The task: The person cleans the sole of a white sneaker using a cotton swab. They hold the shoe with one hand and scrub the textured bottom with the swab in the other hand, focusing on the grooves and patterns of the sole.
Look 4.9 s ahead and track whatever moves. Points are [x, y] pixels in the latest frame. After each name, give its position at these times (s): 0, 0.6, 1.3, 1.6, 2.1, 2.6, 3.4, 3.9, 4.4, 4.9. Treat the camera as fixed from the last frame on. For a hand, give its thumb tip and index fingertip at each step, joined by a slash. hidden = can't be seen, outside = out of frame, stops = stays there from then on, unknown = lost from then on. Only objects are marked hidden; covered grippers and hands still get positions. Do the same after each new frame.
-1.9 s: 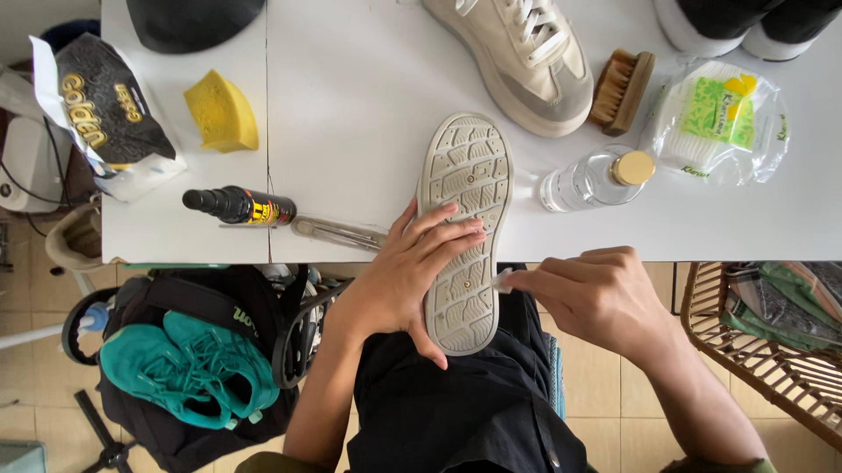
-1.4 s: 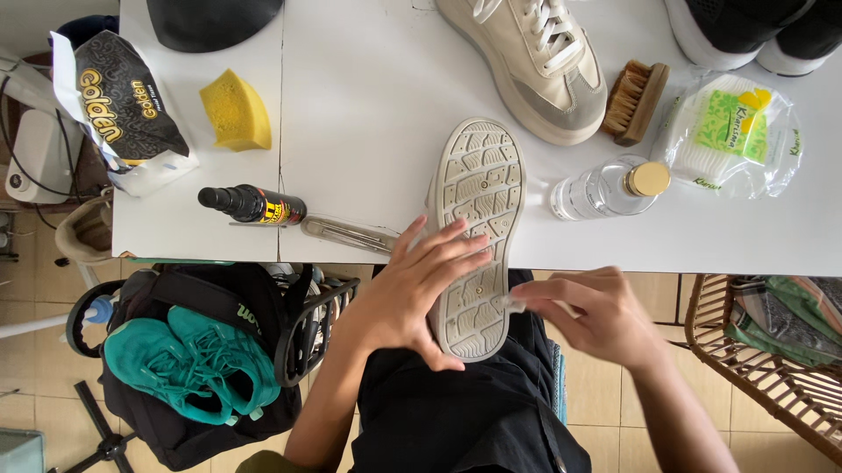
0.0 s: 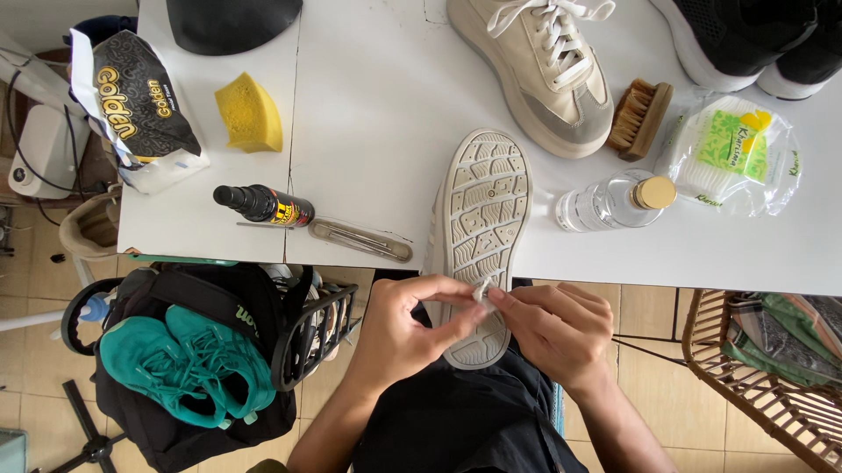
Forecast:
small white cotton swab: [483, 292] [471, 292] [486, 307] [482, 316] [476, 328] [471, 340] [461, 345] [485, 334] [509, 324] [504, 320]
left hand: [488, 317]/[481, 302] [467, 300]/[474, 286] [490, 330]/[491, 313] [457, 407]/[511, 299] [479, 370]/[509, 294] [477, 367]/[508, 297] [476, 361]/[507, 296] [474, 377]/[507, 296] [480, 375]/[507, 301] [481, 373]/[507, 298]
right hand: [502, 292]/[491, 297] [495, 295]/[482, 294] [495, 315]/[481, 321] [508, 325]/[496, 320] [471, 345]/[463, 352] [482, 343]/[476, 347] [472, 348]/[461, 348] [473, 348]/[454, 350] [539, 320]/[513, 330] [535, 321]/[502, 328]

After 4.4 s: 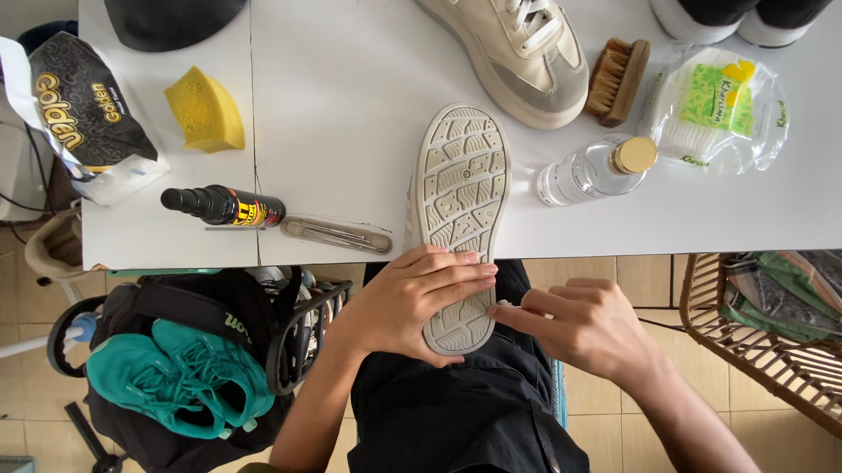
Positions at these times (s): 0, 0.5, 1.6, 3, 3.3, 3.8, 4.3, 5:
small white cotton swab: [496, 307] [490, 305] [509, 307] [465, 296] [455, 292] [452, 304] [469, 301] [464, 295]
left hand: [471, 363]/[492, 284] [472, 361]/[492, 281] [444, 414]/[496, 279] [476, 315]/[469, 288] [459, 307]/[456, 286] [458, 320]/[428, 302] [475, 319]/[470, 316] [470, 314]/[440, 294]
right hand: [527, 301]/[501, 313] [523, 302]/[489, 313] [523, 310]/[513, 303] [469, 310]/[470, 301] [485, 302]/[480, 297] [478, 306]/[474, 306] [449, 332]/[469, 312] [465, 305]/[462, 301]

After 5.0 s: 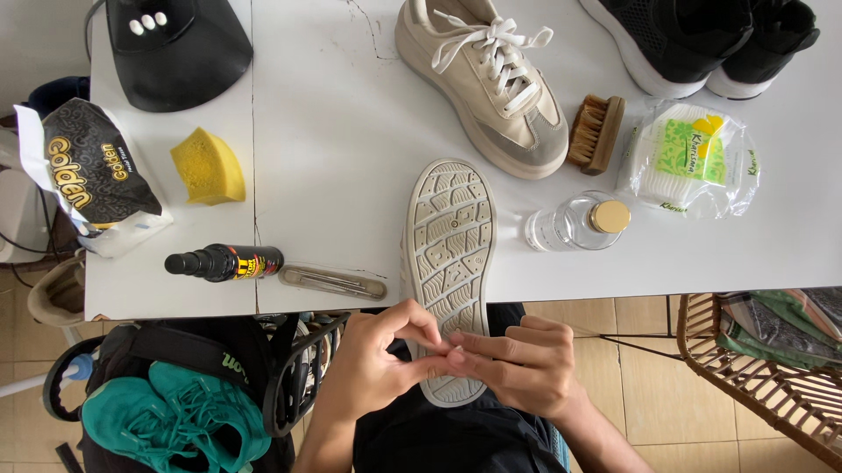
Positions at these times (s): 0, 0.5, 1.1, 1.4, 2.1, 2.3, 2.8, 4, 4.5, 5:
white sneaker with textured sole: [447, 281] [447, 281] [447, 341] [442, 339] [451, 338] [453, 333] [456, 328] [455, 336] stops
small white cotton swab: [455, 348] [467, 342] [478, 330] [487, 363] [476, 266] [476, 261] [477, 279] [493, 273] [472, 268] [483, 295]
left hand: [461, 366]/[431, 346] [471, 362]/[443, 335] [440, 287]/[434, 230] [420, 283]/[456, 262] [445, 262]/[467, 249] [453, 256]/[473, 249] [450, 255]/[472, 247] [438, 251]/[464, 239] stops
right hand: [456, 358]/[452, 355] [468, 343]/[466, 335] [480, 334]/[475, 322] [483, 365]/[483, 352] [489, 271]/[483, 268] [487, 263]/[484, 268] [491, 283]/[481, 282] [514, 279]/[505, 281] [493, 272]/[479, 278] [501, 300]/[494, 301]

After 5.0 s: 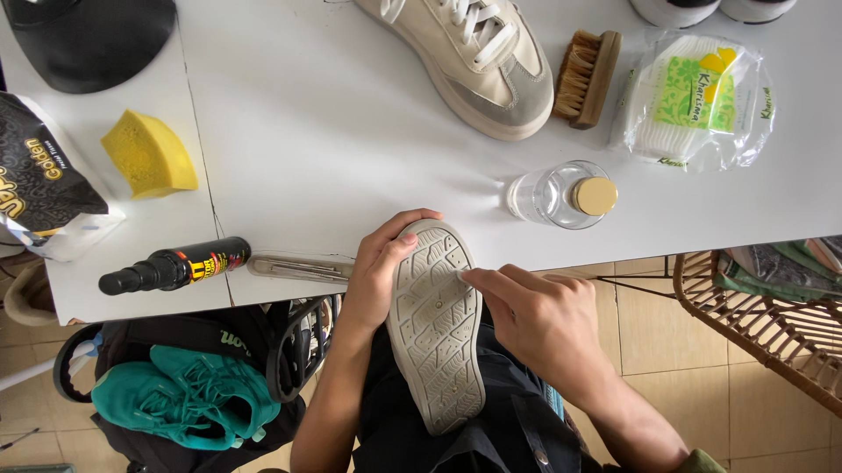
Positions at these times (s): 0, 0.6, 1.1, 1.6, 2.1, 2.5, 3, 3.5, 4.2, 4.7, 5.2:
white sneaker with textured sole: [435, 326] [436, 325] [434, 329] [437, 332] [436, 334] [427, 329] [408, 310] [405, 299] [408, 303] [408, 307] [408, 288]
small white cotton swab: [463, 275] [464, 273] [464, 302] [468, 314] [466, 316] [475, 303] [440, 291] [427, 297] [438, 298] [444, 298] [429, 239]
left hand: [412, 235]/[440, 217] [413, 234]/[442, 218] [409, 234]/[441, 221] [412, 232]/[441, 218] [412, 233]/[442, 219] [403, 276]/[400, 217] [374, 240]/[404, 217] [370, 235]/[397, 214] [374, 241]/[402, 219] [384, 271]/[371, 221] [426, 266]/[414, 223]
right hand: [482, 280]/[476, 280] [497, 280]/[468, 276] [484, 306]/[468, 304] [498, 326]/[469, 318] [499, 331]/[468, 313] [480, 303]/[471, 296] [460, 295]/[440, 288] [471, 309]/[429, 299] [488, 307]/[442, 304] [458, 300]/[445, 297] [443, 240]/[433, 232]

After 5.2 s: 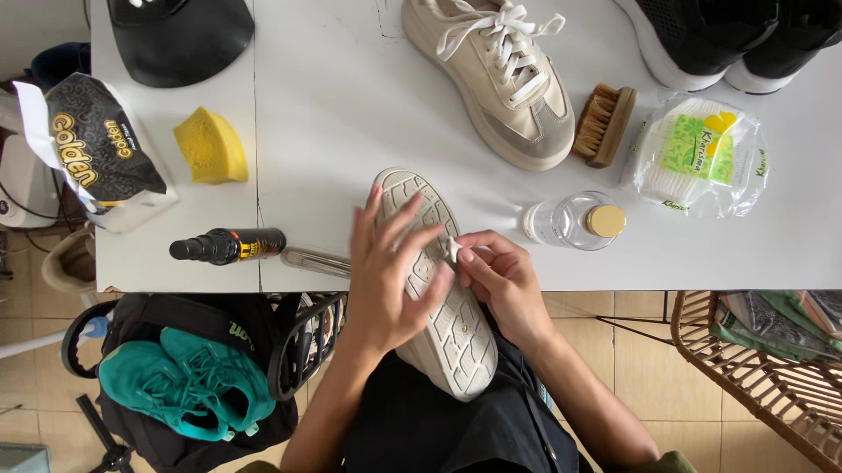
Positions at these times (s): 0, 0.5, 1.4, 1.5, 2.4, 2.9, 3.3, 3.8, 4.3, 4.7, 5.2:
small white cotton swab: [451, 248] [465, 286] [486, 301] [479, 306] [484, 301] [463, 310] [486, 306] [486, 302] [486, 344] [482, 341] [508, 330]
left hand: [450, 268]/[442, 230] [452, 377]/[446, 236] [446, 362]/[436, 231] [449, 365]/[437, 234] [461, 357]/[437, 240] [456, 360]/[433, 237] [467, 357]/[429, 243] [413, 421]/[482, 290] [442, 396]/[475, 294] stops
right hand: [464, 250]/[455, 243] [483, 288]/[469, 287] [498, 303]/[489, 304] [491, 309]/[485, 306] [499, 308]/[486, 303] [480, 312]/[466, 308] [493, 305]/[485, 301] [496, 304]/[488, 302] [509, 345]/[490, 345] [518, 343]/[490, 340] [529, 327]/[509, 335]

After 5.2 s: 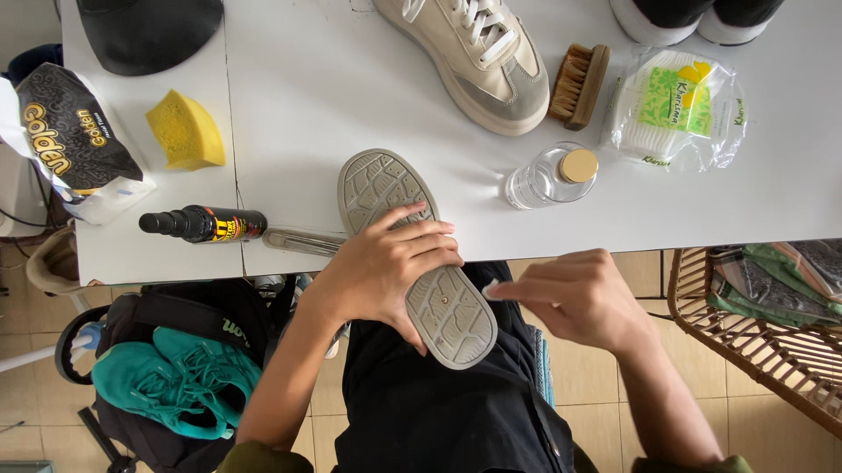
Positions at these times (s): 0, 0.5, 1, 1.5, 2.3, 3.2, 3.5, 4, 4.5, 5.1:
white sneaker with textured sole: [416, 259] [414, 257] [416, 257] [418, 256] [407, 279] [412, 248] stops
small white cotton swab: [491, 289] [467, 301] [487, 306] [447, 230] [447, 281] [426, 209] [425, 222] [432, 201] [424, 206] [426, 226]
left hand: [428, 360]/[458, 258] [432, 362]/[461, 255] [424, 372]/[460, 256] [385, 191]/[361, 153] [378, 183]/[415, 173] [392, 179]/[431, 178] [395, 180]/[431, 178] [395, 179]/[433, 179] [393, 175]/[431, 175] [390, 175]/[428, 175]
right hand: [512, 285]/[492, 293] [492, 294]/[468, 302] [514, 299]/[488, 308] [453, 229]/[446, 221] [450, 286]/[449, 276] [449, 219]/[429, 211] [449, 227]/[427, 222] [449, 207]/[438, 203] [454, 216]/[429, 209] [452, 230]/[430, 225]

